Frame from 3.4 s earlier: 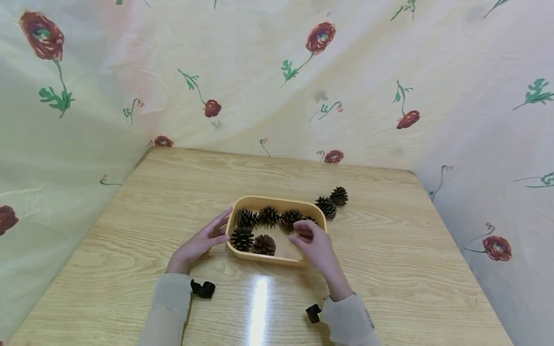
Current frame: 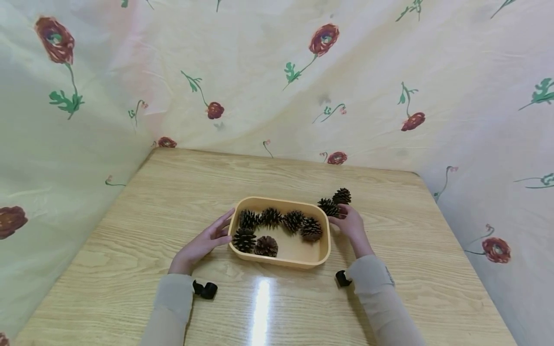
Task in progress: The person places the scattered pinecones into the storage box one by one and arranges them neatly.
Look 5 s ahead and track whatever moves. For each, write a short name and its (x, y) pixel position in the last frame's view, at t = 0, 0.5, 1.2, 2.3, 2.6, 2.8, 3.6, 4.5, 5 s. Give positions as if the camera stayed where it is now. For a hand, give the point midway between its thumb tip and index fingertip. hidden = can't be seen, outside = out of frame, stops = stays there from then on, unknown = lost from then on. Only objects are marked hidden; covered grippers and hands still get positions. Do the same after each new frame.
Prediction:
dark brown pinecone: (329, 209) (330, 210) (338, 212) (337, 227) (328, 230) (320, 233) (297, 243) (290, 250) (289, 249)
right hand: (343, 211) (345, 214) (353, 215) (351, 228) (342, 232) (335, 234) (313, 244) (302, 248) (303, 247)

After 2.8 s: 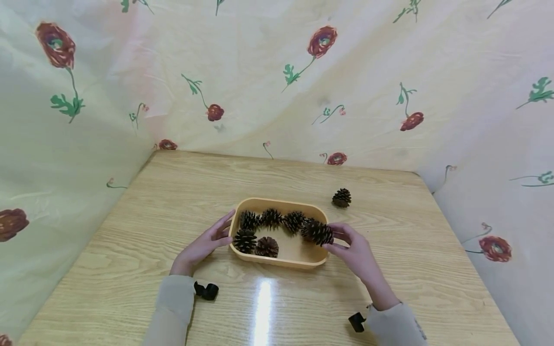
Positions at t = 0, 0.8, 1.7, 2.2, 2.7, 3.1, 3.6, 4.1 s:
dark brown pinecone: (320, 234) (297, 244) (290, 250) stops
right hand: (334, 235) (313, 245) (302, 248) (303, 248) (316, 241) (327, 234) (341, 224) (355, 213)

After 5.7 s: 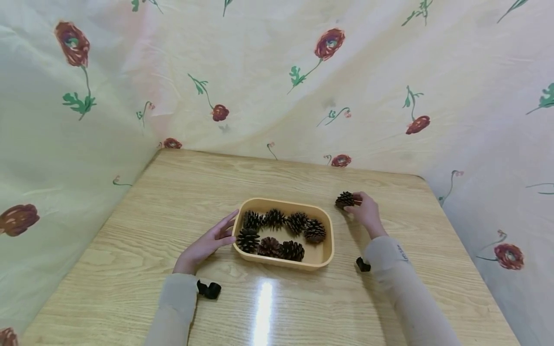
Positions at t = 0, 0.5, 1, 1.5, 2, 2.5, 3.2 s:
dark brown pinecone: (345, 201) (347, 206) (345, 215) (335, 225) (321, 240) (319, 248) (314, 255)
right hand: (358, 200) (360, 206) (358, 214) (348, 227) (334, 242) (331, 248) (332, 248)

